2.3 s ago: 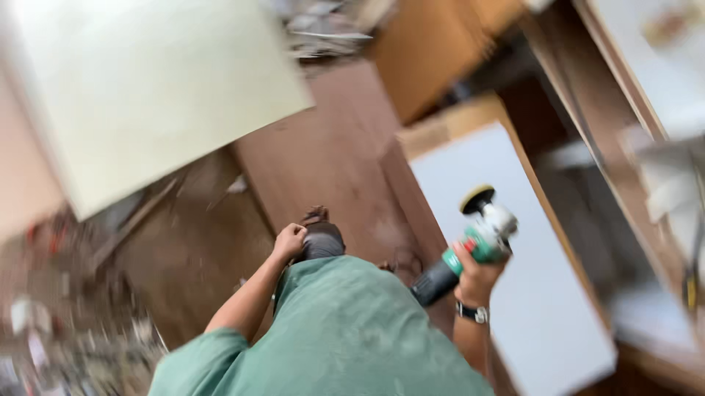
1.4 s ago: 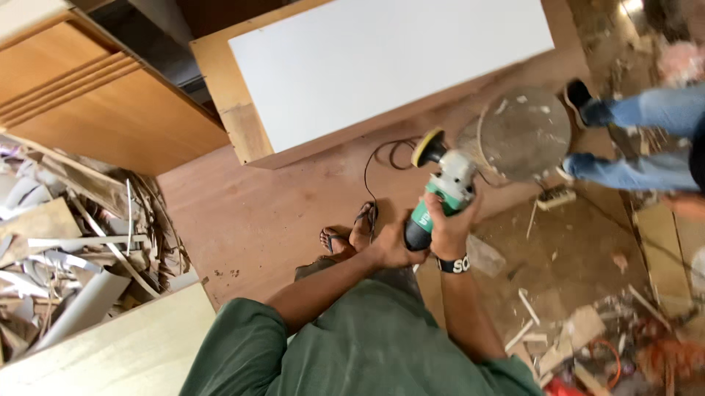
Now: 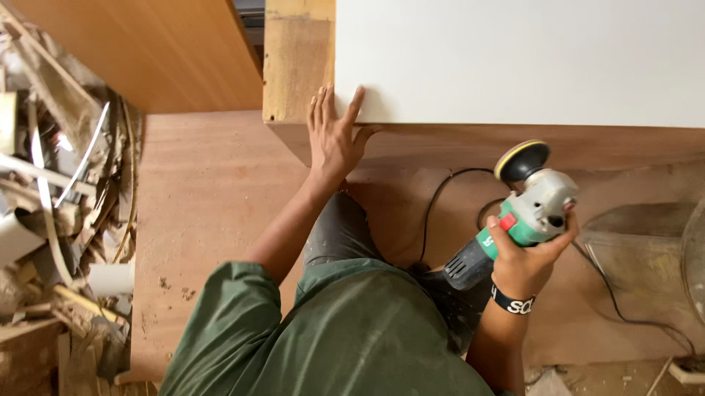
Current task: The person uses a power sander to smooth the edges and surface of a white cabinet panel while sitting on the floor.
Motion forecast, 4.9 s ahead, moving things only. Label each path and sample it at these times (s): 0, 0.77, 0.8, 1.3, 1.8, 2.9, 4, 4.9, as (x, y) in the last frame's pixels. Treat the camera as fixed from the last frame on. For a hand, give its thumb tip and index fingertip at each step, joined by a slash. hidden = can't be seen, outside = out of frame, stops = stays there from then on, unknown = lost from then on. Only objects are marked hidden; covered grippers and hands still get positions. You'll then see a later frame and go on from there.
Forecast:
green and grey power sander: (520, 218) (456, 203) (452, 201) (399, 181) (363, 173) (356, 165) (466, 165) (570, 167)
left hand: (380, 125)/(361, 87) (340, 129)/(338, 126) (340, 128)/(337, 126) (365, 65)/(367, 31) (343, 38)/(355, 21) (346, 35)/(355, 21) (382, 35)/(350, 15) (385, 35)/outside
right hand: (494, 220)/(565, 208) (427, 210)/(492, 182) (422, 209)/(487, 180) (378, 202)/(424, 169) (348, 198)/(387, 160) (342, 192)/(380, 153) (442, 187)/(494, 156) (538, 184)/(602, 160)

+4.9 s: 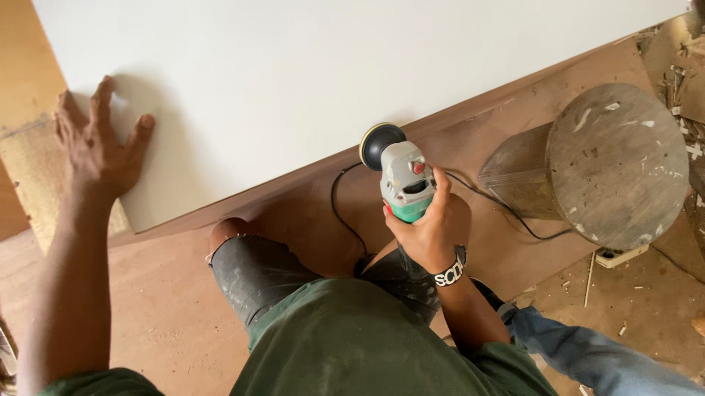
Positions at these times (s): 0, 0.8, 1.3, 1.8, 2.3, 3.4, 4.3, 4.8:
green and grey power sander: (405, 181) (493, 154) (490, 169) (267, 245) (185, 279) (227, 255) (364, 198) (447, 170)
left hand: (149, 115)/(107, 77) (145, 122)/(108, 80) (143, 122)/(100, 86) (127, 128)/(110, 96) (126, 126)/(105, 96) (122, 129)/(102, 91) (129, 131)/(107, 91) (126, 134)/(104, 94)
right hand: (386, 208)/(429, 166) (470, 167)/(524, 132) (466, 176)/(525, 143) (263, 280)/(286, 226) (198, 313)/(195, 257) (227, 290)/(243, 234) (350, 227)/(388, 178) (425, 196)/(475, 153)

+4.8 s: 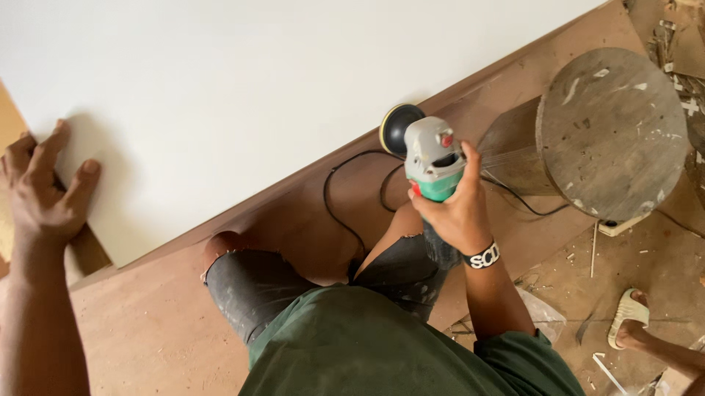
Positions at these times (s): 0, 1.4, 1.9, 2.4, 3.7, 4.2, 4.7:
green and grey power sander: (432, 165) (351, 228) (232, 283) (191, 295) (288, 239) (348, 209) (419, 177)
left hand: (93, 165)/(63, 126) (147, 243)/(121, 204) (97, 258)/(108, 231) (32, 277)/(72, 226) (158, 215)/(116, 198) (170, 174)/(77, 180) (174, 177)/(78, 179)
right hand: (412, 194)/(459, 144) (332, 248)/(378, 211) (229, 311)/(250, 273) (202, 321)/(208, 285) (282, 265)/(308, 228) (333, 233)/(370, 196) (398, 200)/(447, 166)

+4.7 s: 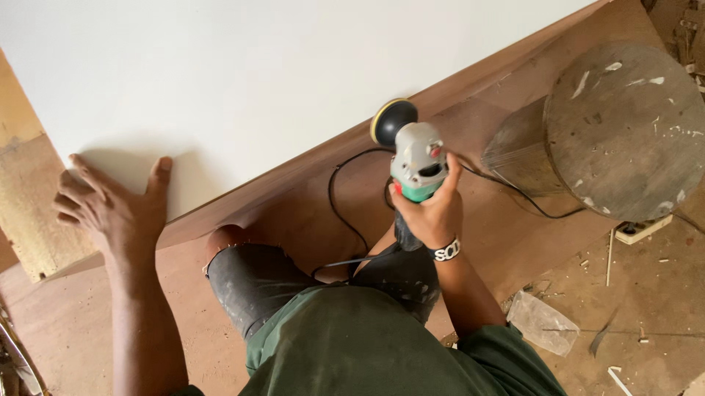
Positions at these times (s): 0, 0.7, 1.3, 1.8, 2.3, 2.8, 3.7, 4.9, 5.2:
green and grey power sander: (415, 165) (501, 118) (471, 146) (343, 201) (369, 196) (416, 186) (354, 218) (179, 280) (178, 279)
left hand: (167, 159)/(71, 158) (166, 159)/(68, 154) (166, 158)/(68, 153) (165, 153)/(67, 147) (228, 168)/(201, 130) (304, 164)/(309, 139) (135, 232)/(124, 227) (68, 222)/(89, 187) (69, 222)/(90, 189)
right hand: (393, 189)/(445, 153) (475, 133)/(538, 96) (447, 165)/(512, 117) (337, 235)/(363, 177) (355, 227)/(389, 172) (392, 213)/(443, 163) (338, 242)/(371, 186) (199, 309)/(186, 258) (199, 307)/(184, 258)

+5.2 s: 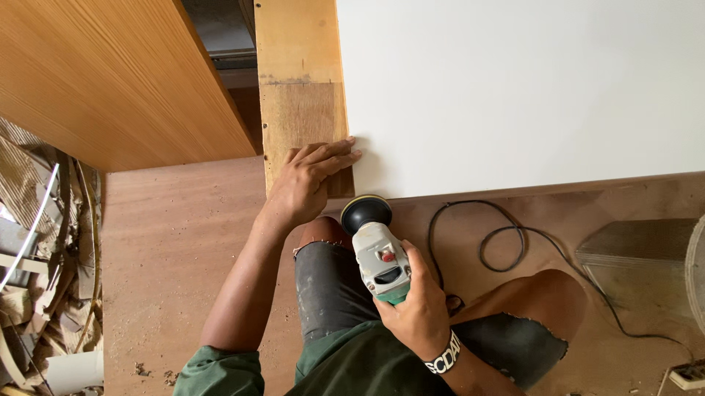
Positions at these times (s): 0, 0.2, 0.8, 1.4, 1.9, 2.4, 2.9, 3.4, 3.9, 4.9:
green and grey power sander: (380, 259) (387, 257) (433, 252) (526, 243) (626, 234) outside outside (591, 247) (456, 249) (449, 243)
left hand: (321, 173)/(358, 155) (326, 174)/(359, 156) (375, 172)/(344, 153) (372, 170)/(348, 124) (341, 167)/(331, 137) (323, 164)/(310, 137) (375, 164)/(355, 112) (401, 197)/(397, 154) (349, 182)/(389, 156) (389, 188)/(389, 158)
right hand: (378, 290)/(409, 244) (383, 290)/(417, 243) (423, 281)/(465, 241) (503, 269)/(554, 234) (598, 249)/(659, 228) (683, 227)/outside outside (565, 268)/(624, 223) (447, 285)/(485, 227) (442, 277)/(480, 224)

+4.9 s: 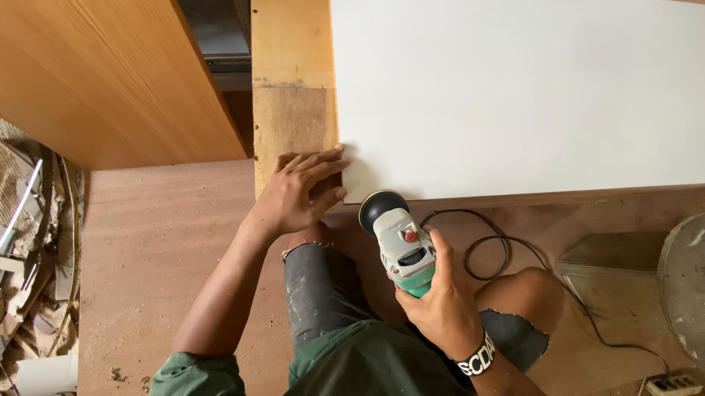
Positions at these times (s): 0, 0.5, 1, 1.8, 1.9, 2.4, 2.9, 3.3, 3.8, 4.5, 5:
green and grey power sander: (403, 249) (479, 242) (582, 236) outside (703, 249) (523, 264) (400, 252) (376, 249) (383, 252) (432, 258) (382, 252)
left hand: (345, 192)/(347, 164) (356, 203)/(355, 163) (341, 204)/(344, 160) (329, 201)/(332, 157) (337, 203)/(338, 159) (330, 162)/(344, 148) (323, 152)/(345, 144) (320, 158)/(345, 143) (326, 155)/(346, 144) (334, 165)/(345, 147) (334, 165)/(346, 144)
right hand: (397, 283)/(432, 231) (463, 273)/(509, 226) (559, 258)/(613, 226) (681, 243)/outside (673, 250)/outside (498, 287)/(557, 246) (396, 288)/(428, 233) (380, 286)/(403, 231) (376, 292)/(410, 240) (411, 283)/(463, 240) (376, 288)/(411, 237)

